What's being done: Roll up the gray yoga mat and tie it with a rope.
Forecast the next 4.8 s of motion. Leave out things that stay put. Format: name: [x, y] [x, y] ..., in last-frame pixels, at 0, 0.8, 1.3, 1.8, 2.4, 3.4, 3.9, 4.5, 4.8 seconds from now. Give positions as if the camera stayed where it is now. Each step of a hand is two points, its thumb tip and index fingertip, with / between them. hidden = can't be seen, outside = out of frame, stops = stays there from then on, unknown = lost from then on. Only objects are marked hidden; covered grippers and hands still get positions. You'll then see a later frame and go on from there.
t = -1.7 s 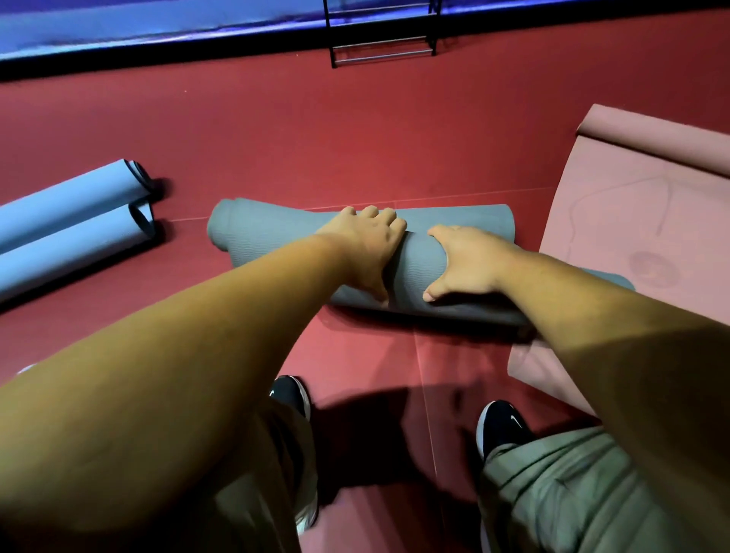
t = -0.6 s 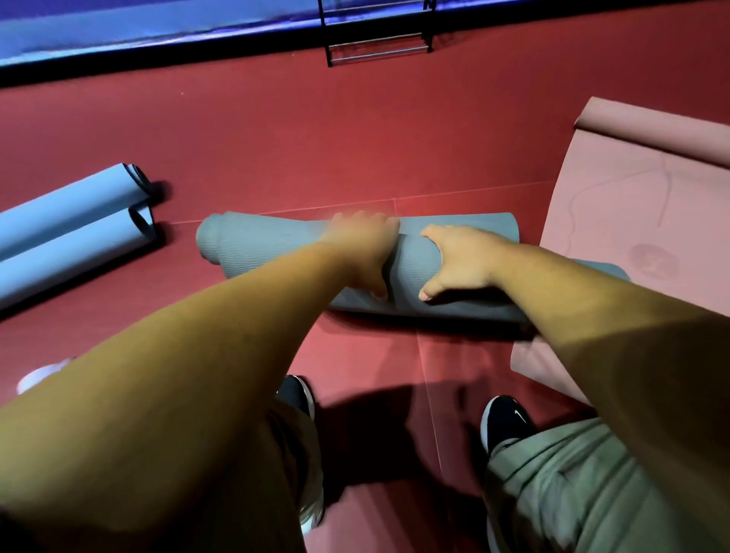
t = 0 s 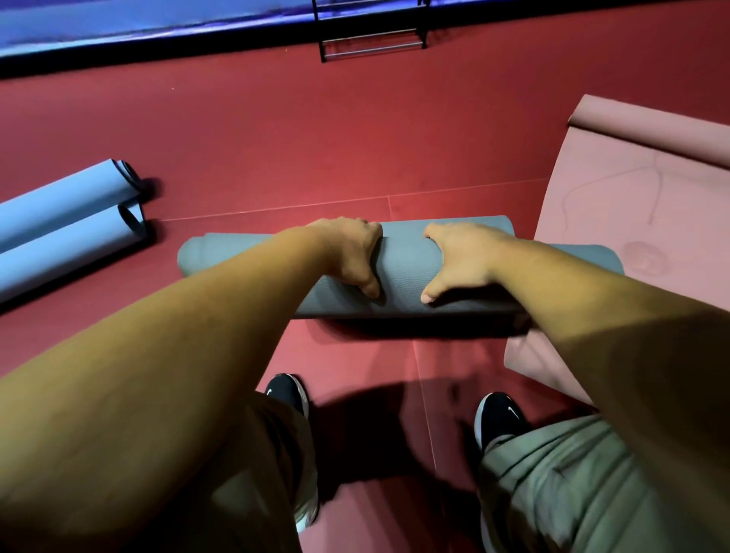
left hand: [384, 304]/[373, 247] [382, 299]/[375, 250] [379, 308]/[382, 246] [386, 300]/[381, 251] [376, 306]/[372, 259] [378, 301]/[367, 254] [385, 307]/[379, 240] [378, 293]/[366, 245] [378, 291]/[365, 252]
right hand: [417, 311]/[424, 239] [423, 306]/[422, 240] [421, 306]/[424, 252] [412, 308]/[418, 244] [410, 315]/[414, 249] [410, 313]/[409, 235] [412, 308]/[415, 249] [406, 300]/[411, 223] [410, 306]/[408, 236]

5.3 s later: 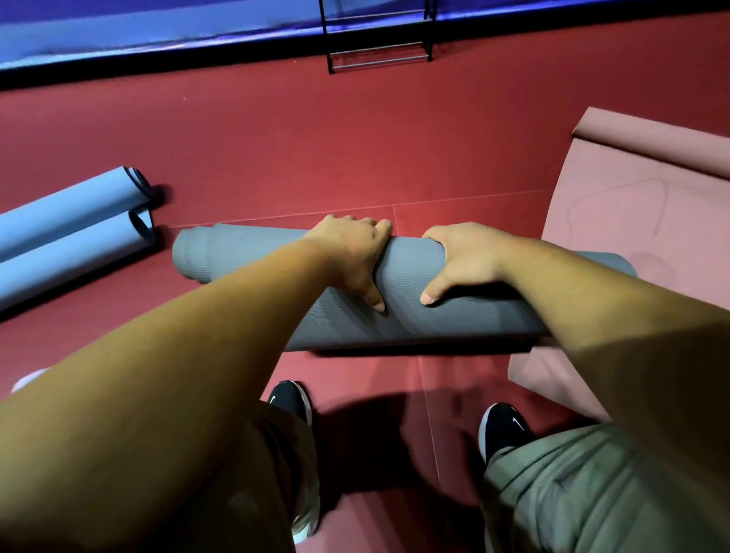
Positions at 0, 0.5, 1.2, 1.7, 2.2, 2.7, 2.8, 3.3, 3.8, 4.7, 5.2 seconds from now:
gray yoga mat: [405, 285] [396, 286] [403, 294] [402, 290] [405, 289] [394, 287] [394, 288] [404, 292] [396, 294] [391, 308] [388, 310]
left hand: [384, 316]/[377, 244] [381, 302]/[374, 257] [381, 321]/[378, 255] [391, 302]/[383, 255] [384, 321]/[385, 240] [383, 299]/[368, 248] [384, 299]/[369, 250] [383, 323]/[383, 242] [387, 305]/[371, 259] [376, 317]/[370, 267] [376, 305]/[363, 267]
right hand: [422, 307]/[422, 257] [419, 322]/[409, 234] [420, 316]/[414, 261] [419, 318]/[419, 247] [416, 309]/[421, 255] [413, 322]/[409, 224] [416, 321]/[411, 232] [422, 315]/[428, 266] [413, 325]/[408, 236] [400, 314]/[401, 261] [400, 325]/[401, 266]

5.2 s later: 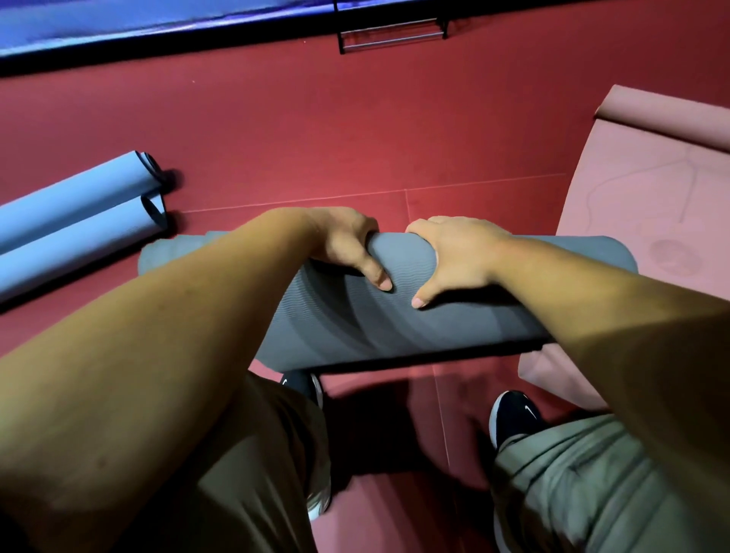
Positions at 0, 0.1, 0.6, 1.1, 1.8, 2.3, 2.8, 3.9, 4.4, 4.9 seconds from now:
gray yoga mat: [400, 294] [404, 294] [404, 297] [393, 297] [398, 298] [393, 292] [401, 296] [396, 300] [405, 314] [401, 304]
left hand: [389, 289]/[376, 250] [393, 290]/[378, 247] [393, 307]/[384, 242] [379, 293]/[368, 255] [380, 311]/[381, 240] [377, 286]/[368, 247] [389, 300]/[382, 244] [372, 299]/[375, 263] [385, 332]/[387, 253] [376, 304]/[383, 274]
right hand: [413, 310]/[414, 250] [413, 308]/[416, 253] [413, 298]/[418, 258] [406, 321]/[401, 237] [412, 302]/[411, 257] [402, 317]/[394, 216] [407, 304]/[407, 255] [409, 327]/[401, 257] [420, 318]/[419, 276] [419, 337]/[398, 241]

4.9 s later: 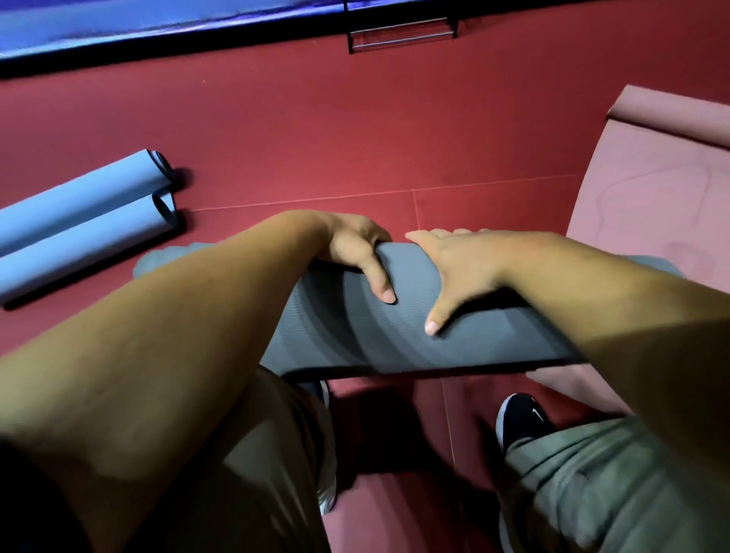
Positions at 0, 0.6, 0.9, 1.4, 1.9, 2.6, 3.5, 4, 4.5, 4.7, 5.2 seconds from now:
gray yoga mat: [411, 304] [412, 305] [413, 306] [406, 297] [406, 300] [407, 305] [410, 301] [410, 309] [414, 248] [451, 170] [490, 114]
left hand: [386, 304]/[392, 274] [397, 324]/[404, 253] [397, 315]/[402, 260] [382, 291]/[382, 262] [395, 288]/[387, 263] [391, 328]/[395, 259] [386, 300]/[388, 279] [396, 336]/[395, 260] [403, 272]/[373, 220] [425, 212]/[377, 180] [467, 152]/[470, 161]
right hand: [429, 338]/[408, 241] [429, 311]/[428, 270] [424, 309]/[421, 270] [416, 330]/[397, 223] [415, 320]/[411, 264] [423, 310]/[426, 283] [414, 325]/[419, 267] [427, 309]/[431, 287] [418, 232]/[442, 192] [463, 177]/[514, 165] [555, 48]/[516, 104]

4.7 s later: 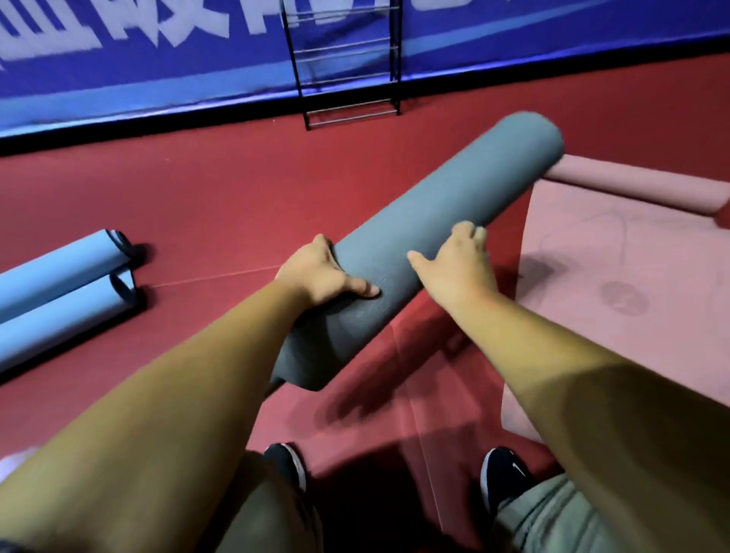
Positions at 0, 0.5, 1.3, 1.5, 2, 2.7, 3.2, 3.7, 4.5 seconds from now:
gray yoga mat: [401, 249] [428, 205] [389, 193] [382, 190] [367, 221] [353, 243] [372, 288] [375, 296] [366, 284]
left hand: [382, 289]/[336, 260] [412, 239]/[417, 241] [331, 165]/[380, 197] [313, 171]/[376, 193] [284, 105]/[340, 121] [268, 19]/[328, 36] [328, 181]/[361, 194] [316, 183]/[333, 198] [339, 219]/[345, 201]
right hand: [413, 254]/[456, 240] [470, 160]/[449, 192] [377, 228]/[413, 199] [376, 247]/[418, 170] [381, 311]/[398, 245] [362, 53]/[345, 115] [398, 166]/[384, 202] [400, 157]/[378, 210] [371, 194]/[378, 194]

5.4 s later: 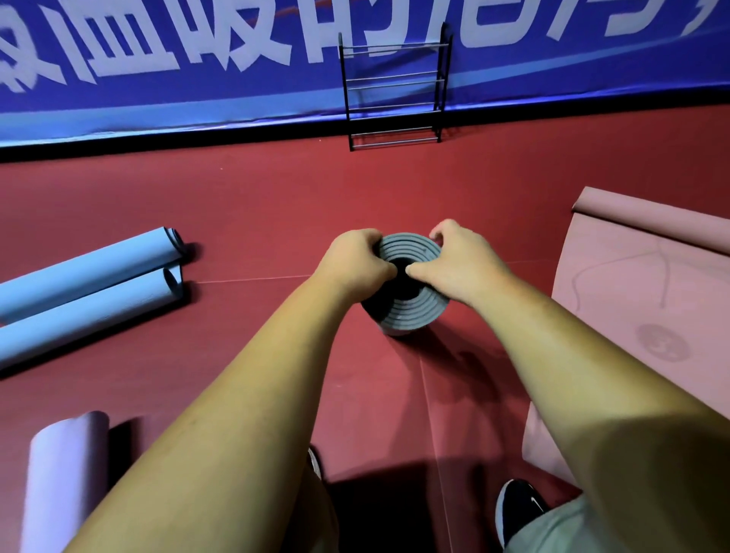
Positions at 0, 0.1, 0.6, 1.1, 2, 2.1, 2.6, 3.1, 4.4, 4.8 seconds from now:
gray yoga mat: [404, 287] [402, 293] [399, 295] [365, 301] [40, 430] outside outside outside outside outside
left hand: [387, 270]/[384, 261] [389, 276]/[396, 258] [382, 278]/[379, 263] [344, 290]/[351, 275] [8, 441]/[21, 395] outside outside outside outside outside
right hand: [408, 269]/[431, 244] [408, 276]/[411, 251] [401, 277]/[415, 258] [355, 282]/[357, 260] outside/[4, 385] outside outside outside outside outside

